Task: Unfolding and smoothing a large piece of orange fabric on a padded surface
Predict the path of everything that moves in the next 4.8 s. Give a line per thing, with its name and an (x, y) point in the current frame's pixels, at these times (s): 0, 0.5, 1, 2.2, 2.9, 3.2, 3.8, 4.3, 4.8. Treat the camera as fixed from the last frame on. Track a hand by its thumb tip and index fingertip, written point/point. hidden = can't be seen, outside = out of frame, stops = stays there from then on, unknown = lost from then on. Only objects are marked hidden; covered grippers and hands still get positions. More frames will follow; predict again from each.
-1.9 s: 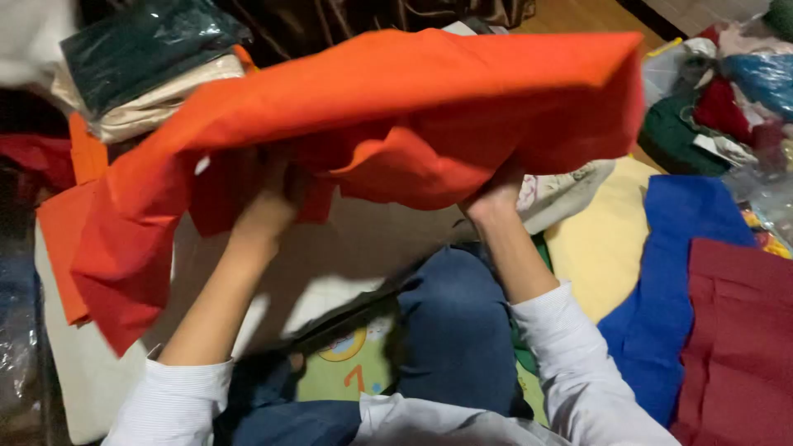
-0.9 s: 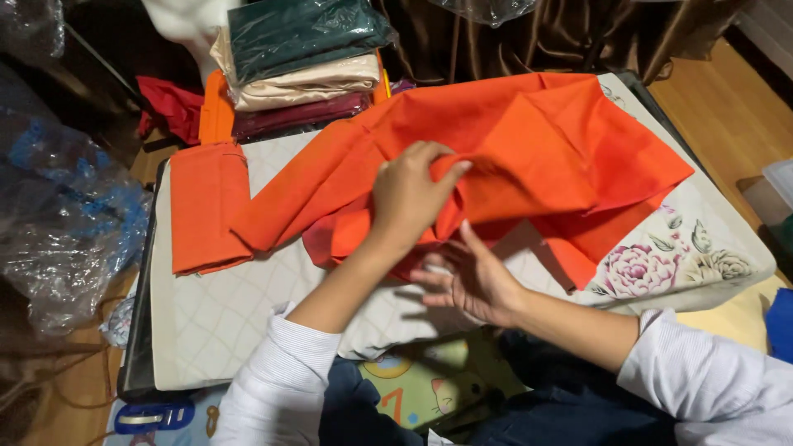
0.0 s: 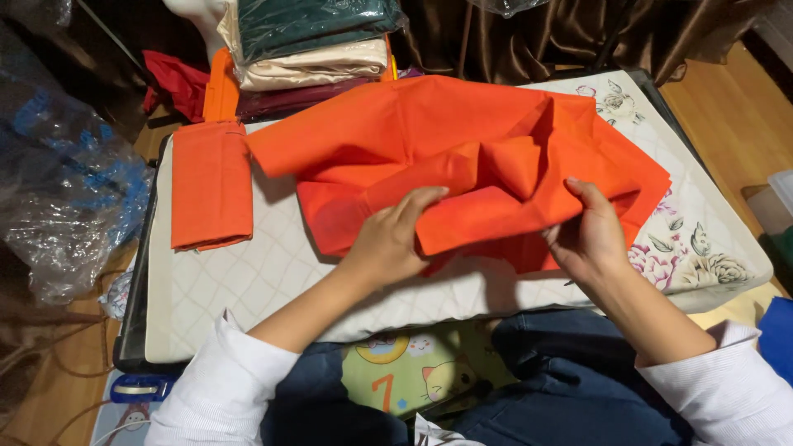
large orange fabric sheet: (471, 167) (461, 170) (461, 171) (466, 176) (484, 171) (491, 171) (508, 172) (520, 185) (534, 178)
left hand: (423, 251)/(449, 200) (471, 261)/(472, 201) (438, 269)/(461, 210) (489, 288)/(482, 187) (397, 216)/(407, 191) (440, 220)/(419, 195) (395, 243)/(437, 197) (462, 258)/(482, 236) (383, 231)/(415, 183)
right hand: (572, 178)/(553, 186) (503, 217)/(435, 240) (521, 243)/(513, 233) (513, 203)/(485, 215) (592, 190)/(551, 203) (459, 268)/(463, 233) (637, 172)/(585, 159) (469, 233)/(480, 236) (576, 197)/(555, 194)

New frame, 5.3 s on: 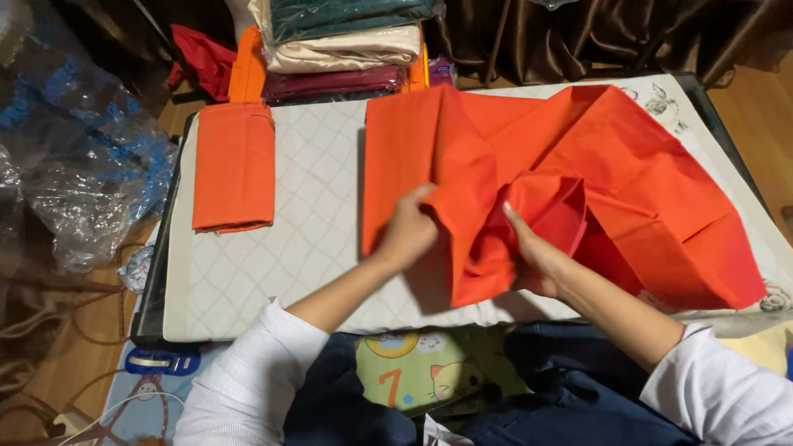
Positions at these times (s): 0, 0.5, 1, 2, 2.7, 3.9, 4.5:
large orange fabric sheet: (545, 180) (534, 153) (546, 157) (554, 151) (567, 164) (549, 180) (537, 184)
left hand: (439, 223)/(450, 188) (466, 262)/(487, 251) (432, 236)/(445, 231) (368, 205)/(377, 176) (448, 239)/(464, 192) (399, 91)/(380, 60) (380, 204)/(373, 175)
right hand: (504, 188)/(494, 239) (516, 207)/(533, 190) (564, 216)/(577, 221) (513, 229)/(506, 221) (487, 250)/(475, 198) (461, 295)/(456, 295) (438, 263)/(428, 249)

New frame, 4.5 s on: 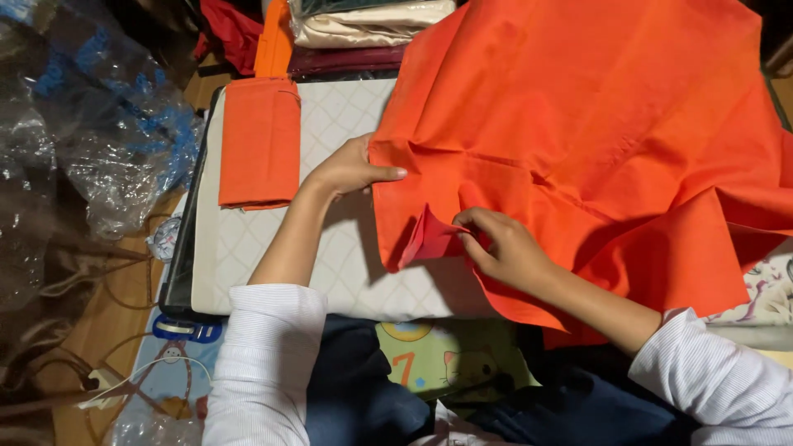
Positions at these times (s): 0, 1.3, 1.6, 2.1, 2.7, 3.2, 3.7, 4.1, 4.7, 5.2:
large orange fabric sheet: (582, 155) (513, 182) (514, 177) (527, 161) (526, 158) (520, 157) (520, 158) (537, 163) (526, 157) (501, 156)
left hand: (405, 175)/(399, 143) (401, 315)/(438, 261) (411, 272)/(432, 259) (376, 208)/(385, 199) (388, 270)/(390, 263) (334, 195)/(331, 191) (366, 189)/(380, 178) (383, 146)/(401, 154) (350, 141)/(320, 109) (294, 200)/(299, 164)
right hand: (466, 240)/(456, 225) (460, 334)/(442, 244) (453, 327)/(440, 244) (506, 234)/(491, 210) (496, 222)/(474, 204) (510, 201)/(501, 201) (496, 224)/(510, 205) (486, 222)/(503, 223) (510, 230)/(491, 212) (499, 229)/(480, 220)

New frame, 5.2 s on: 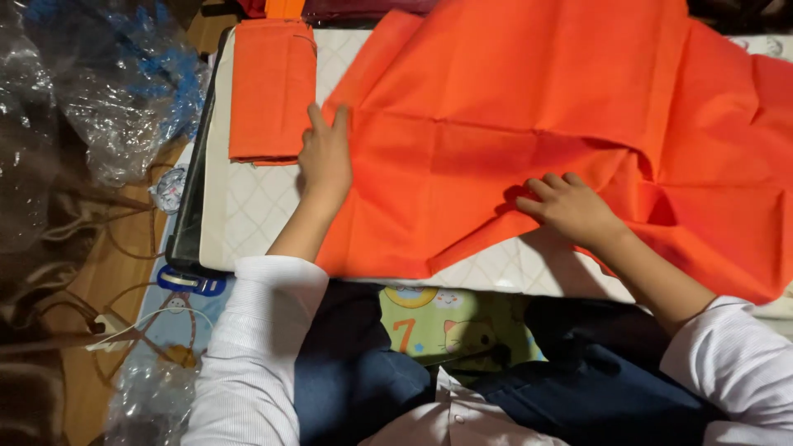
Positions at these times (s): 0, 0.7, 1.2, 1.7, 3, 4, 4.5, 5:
large orange fabric sheet: (564, 136) (553, 150) (578, 156) (586, 168) (565, 152) (578, 156) (580, 159) (557, 167)
left hand: (331, 150)/(342, 111) (450, 220)/(462, 174) (508, 221)/(523, 186) (549, 250)/(571, 205) (704, 249)/(726, 210) (705, 243)/(717, 193) (689, 253)/(693, 205) (736, 274)/(775, 219)
right hand: (540, 214)/(522, 201) (539, 249)/(514, 225) (606, 201)/(609, 177) (646, 194)/(655, 184) outside outside outside outside

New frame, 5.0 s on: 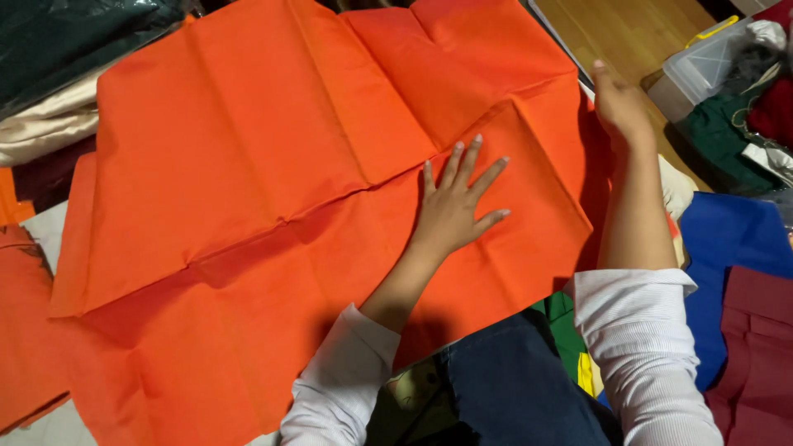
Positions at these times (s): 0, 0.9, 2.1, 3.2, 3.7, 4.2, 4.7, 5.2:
large orange fabric sheet: (335, 198) (341, 189) (345, 186) (338, 201) (339, 198) (342, 197) (321, 196) (338, 199)
left hand: (506, 213)/(498, 159) (495, 205)/(483, 162) (546, 205)/(532, 162) (465, 198)/(434, 161) (451, 206)/(434, 164) (450, 199)/(422, 164) (435, 221)/(435, 182) (419, 212)/(406, 175)
right hand: (600, 62)/(608, 101) (505, 170)/(500, 142) (615, 159)/(610, 134) (517, 178)/(526, 141) (451, 194)/(444, 159) (481, 170)/(486, 135) (444, 218)/(441, 179) (481, 197)/(482, 160)

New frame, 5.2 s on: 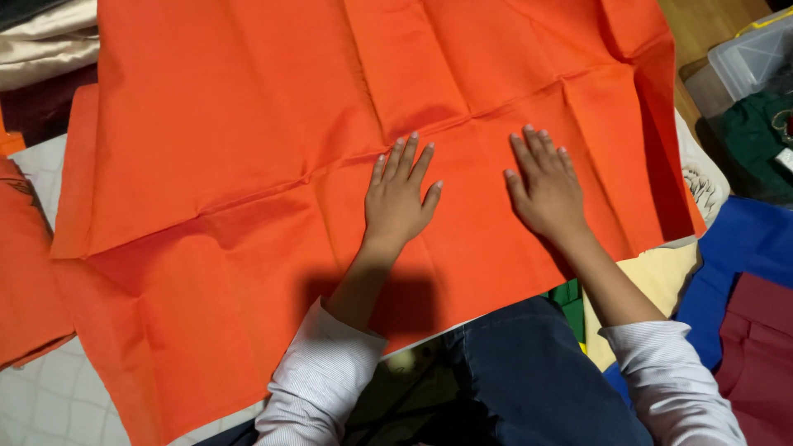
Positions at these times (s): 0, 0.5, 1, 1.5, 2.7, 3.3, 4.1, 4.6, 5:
large orange fabric sheet: (359, 161) (351, 160) (356, 160) (384, 160) (385, 158) (376, 151) stops
left hand: (441, 183)/(432, 144) (454, 229)/(456, 187) (459, 225)/(449, 184) (414, 213)/(408, 174) (411, 220)/(388, 178) (359, 206)/(333, 172) (347, 205)/(328, 168) (346, 201)/(326, 167) (350, 207)/(346, 175)
right hand: (508, 173)/(513, 135) (465, 221)/(460, 181) (494, 200)/(491, 165) (499, 194)/(503, 157) (417, 192)/(412, 164) (411, 180)/(412, 145) (351, 201)/(343, 162) (409, 173)/(416, 136) (358, 217)/(348, 180)

